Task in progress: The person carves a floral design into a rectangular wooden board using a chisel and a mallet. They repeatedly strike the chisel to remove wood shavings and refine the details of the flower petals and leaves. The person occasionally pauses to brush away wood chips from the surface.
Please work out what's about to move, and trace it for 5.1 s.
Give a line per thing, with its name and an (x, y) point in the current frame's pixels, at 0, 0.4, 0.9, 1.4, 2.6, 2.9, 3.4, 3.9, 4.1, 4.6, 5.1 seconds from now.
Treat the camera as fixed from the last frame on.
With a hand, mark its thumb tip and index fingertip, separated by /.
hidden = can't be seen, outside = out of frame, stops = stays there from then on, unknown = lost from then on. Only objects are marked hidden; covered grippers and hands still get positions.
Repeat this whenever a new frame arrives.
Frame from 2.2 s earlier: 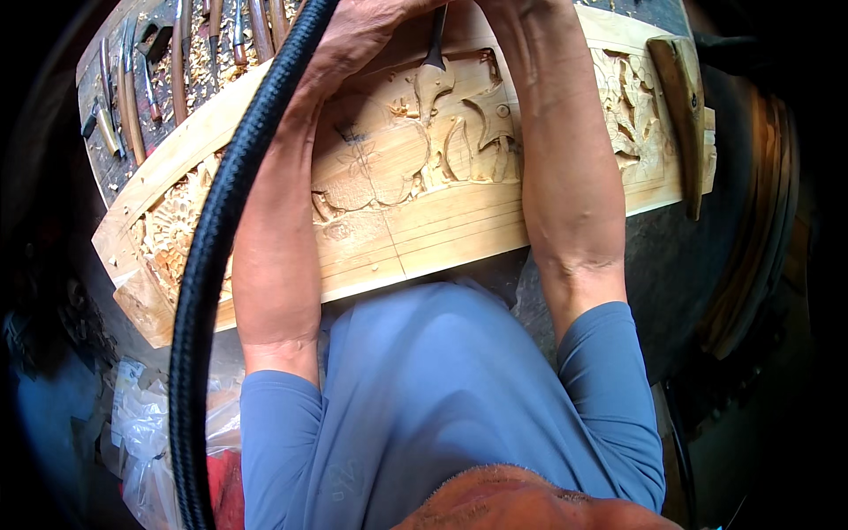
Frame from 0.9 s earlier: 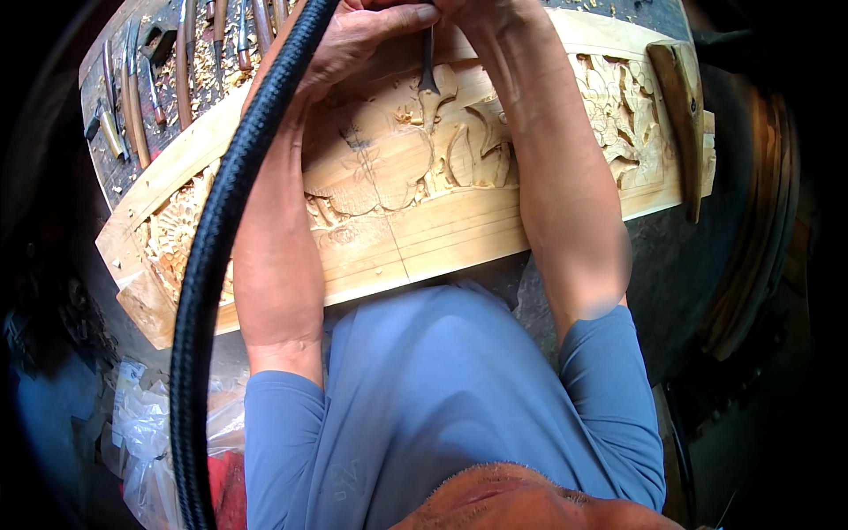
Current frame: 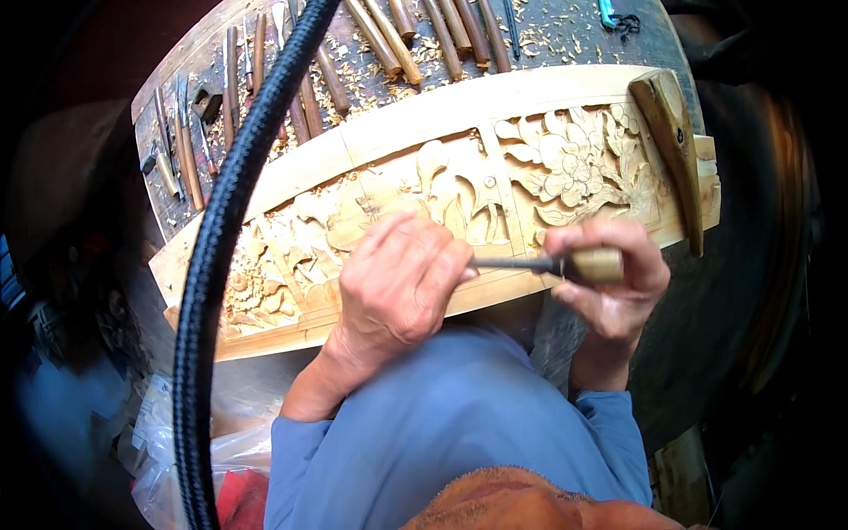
wooden-handled fishtail chisel: (543, 265) (606, 280) (554, 242) (524, 181) (504, 162) (495, 150) (486, 150) (526, 185) (530, 175) (515, 158) (516, 255)
left hand: (474, 263)/(461, 248) (441, 278)/(417, 255) (508, 216)/(515, 181) (493, 196)/(498, 156) (489, 183)/(486, 137) (486, 177)/(479, 127) (478, 175)/(475, 137) (493, 195)/(500, 151) (490, 191)/(505, 148) (483, 179)/(488, 136) (491, 235)/(499, 205)
right hand: (538, 292)/(570, 234) (643, 298)/(661, 270) (584, 296)/(617, 253) (621, 264)/(577, 237) (619, 210)/(554, 195) (547, 148)/(530, 148) (497, 134)/(499, 142) (612, 228)/(581, 238) (643, 205)/(605, 207) (629, 146)/(586, 172) (539, 396)/(548, 316)

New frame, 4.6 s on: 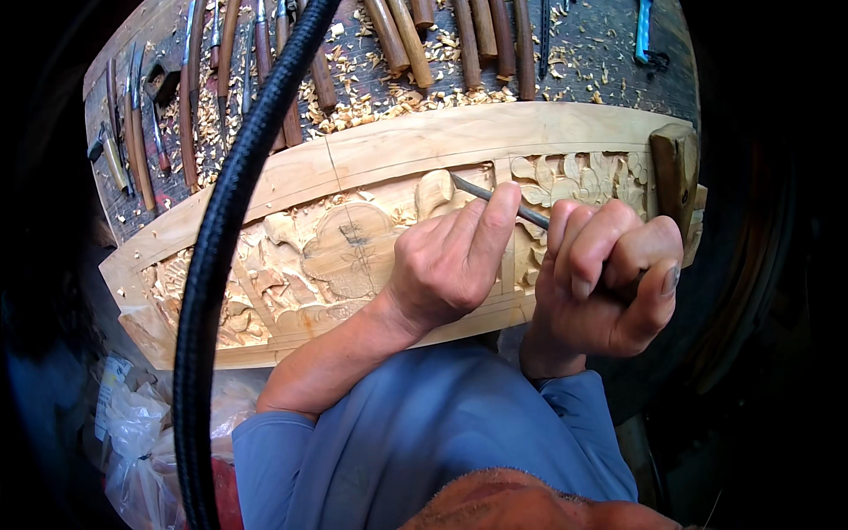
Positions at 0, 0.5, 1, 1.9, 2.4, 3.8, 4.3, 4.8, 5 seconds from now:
wooden-handled fishtail chisel: (541, 221) (523, 324) (392, 356) (399, 344) (437, 350) (567, 165) (166, 44) (188, 13) (239, 6)
left hand: (488, 216)/(507, 176) (491, 283)/(509, 263) (360, 336)/(357, 325) (368, 329)/(362, 334) (409, 342)/(412, 349) (354, 325)/(341, 327) (356, 325)/(339, 325) (360, 329)/(340, 326) (353, 326)/(336, 323)
right hand: (675, 280)/(615, 265) (534, 459)/(547, 388) (525, 318)/(525, 309) (501, 327)/(491, 330) (468, 370)/(464, 359) (575, 218)/(583, 179) (158, 46)/(178, 32) (172, 6)/(207, 8) (170, 11)/(199, 5)

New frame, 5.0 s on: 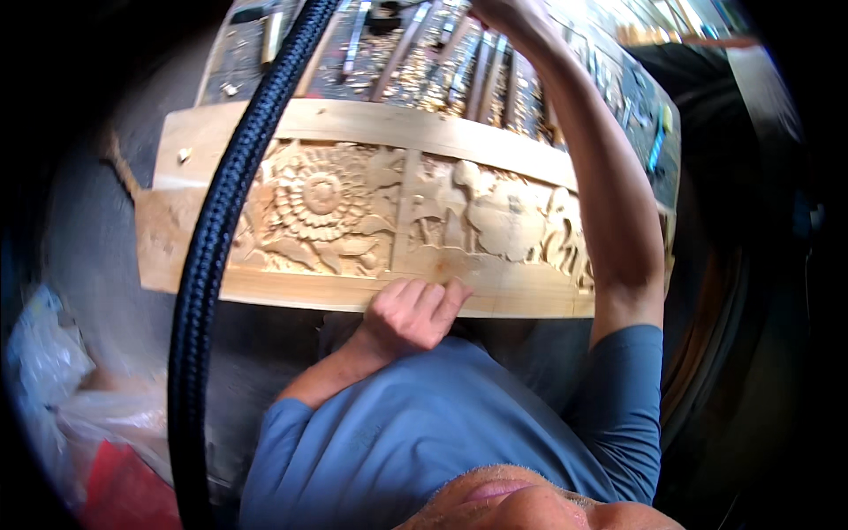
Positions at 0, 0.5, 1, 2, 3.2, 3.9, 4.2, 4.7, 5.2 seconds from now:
wooden-handled fishtail chisel: (515, 33) (650, 179) (704, 308) (594, 218) (550, 311) (547, 298) (543, 279) (564, 325) (615, 244)
left hand: (456, 289)/(446, 280) (443, 275)/(445, 266) (458, 281)/(461, 274) (566, 220)/(566, 212) (518, 291)/(545, 271) (514, 286)/(540, 263) (515, 285)/(534, 259) (536, 310)/(546, 294) (569, 242)/(571, 237)
right hand: outside (659, 78)/(653, 76) (694, 286)/(705, 293) (670, 176)/(635, 195) (551, 402)/(550, 369) (550, 382)/(551, 354) (538, 343)/(543, 332) (592, 413)/(591, 373) (698, 208)/(646, 206)

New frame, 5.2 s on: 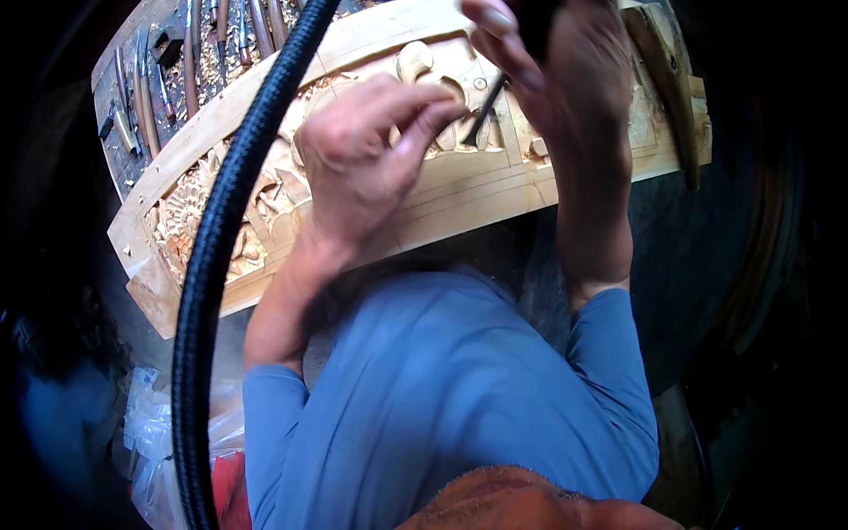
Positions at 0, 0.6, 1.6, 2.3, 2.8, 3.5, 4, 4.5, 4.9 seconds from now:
wooden-handled fishtail chisel: (500, 82) (473, 70) (442, 79) (466, 73) (462, 72) (453, 71) (450, 77) (427, 104) (453, 75)
left hand: (459, 114)/(457, 105) (461, 104)/(455, 88) (454, 103)/(454, 98) (466, 112)/(467, 86) (468, 108)/(467, 92) (463, 95)/(469, 73) (457, 96)/(467, 78) (411, 107)/(436, 99) (444, 94)/(440, 81)

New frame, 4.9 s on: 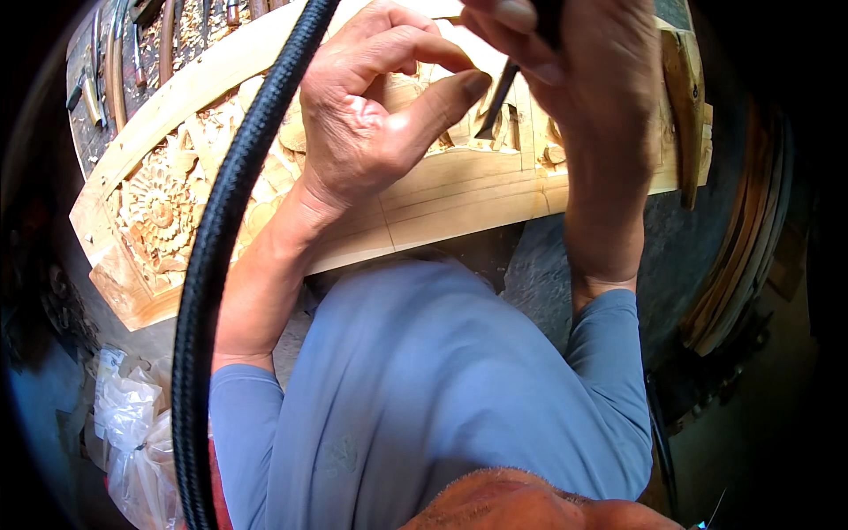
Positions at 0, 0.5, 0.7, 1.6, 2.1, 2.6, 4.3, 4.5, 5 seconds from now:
wooden-handled fishtail chisel: (510, 69) (483, 64) (516, 39) (357, 163) (339, 159) (360, 174) (380, 151) stops
left hand: (470, 82)/(469, 66) (488, 89)/(502, 63) (464, 72)/(473, 37) (152, 234)/(167, 174) (104, 248)/(235, 89) (94, 202)/(241, 91) (98, 233)/(295, 108) (95, 215)/(303, 119) (29, 337)/(291, 74)

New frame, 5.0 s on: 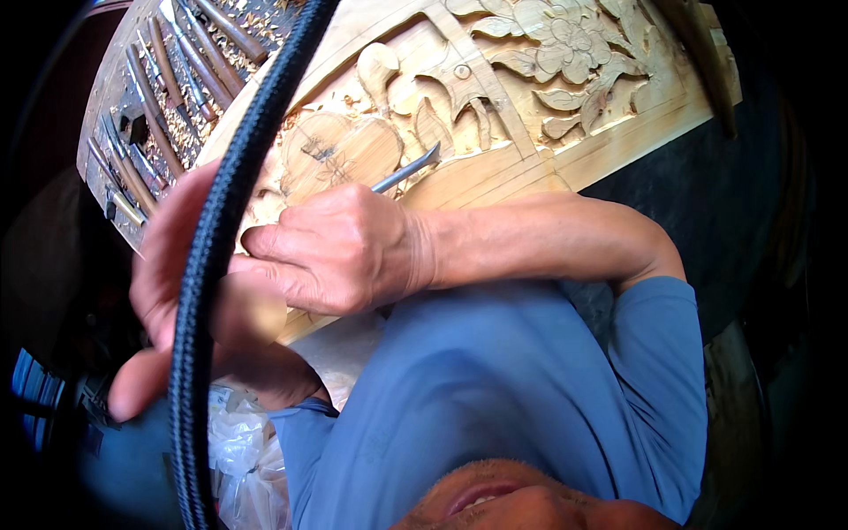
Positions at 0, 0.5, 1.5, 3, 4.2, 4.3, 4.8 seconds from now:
wooden-handled fishtail chisel: (374, 189) (388, 178) (365, 205) (377, 184) (392, 170) (386, 178) (372, 199)
left hand: (132, 412)/(258, 169) (149, 419)/(258, 150) (163, 392)/(304, 198) (96, 384)/(230, 150) (111, 369)/(267, 127) (94, 360)/(262, 135) (143, 373)/(294, 193)
right hand: (284, 270)/(247, 258) (286, 264)/(255, 251) (291, 293)/(276, 288) (276, 272)/(237, 260) (277, 251)/(245, 233) (277, 264)/(242, 249) (278, 295)/(258, 287)

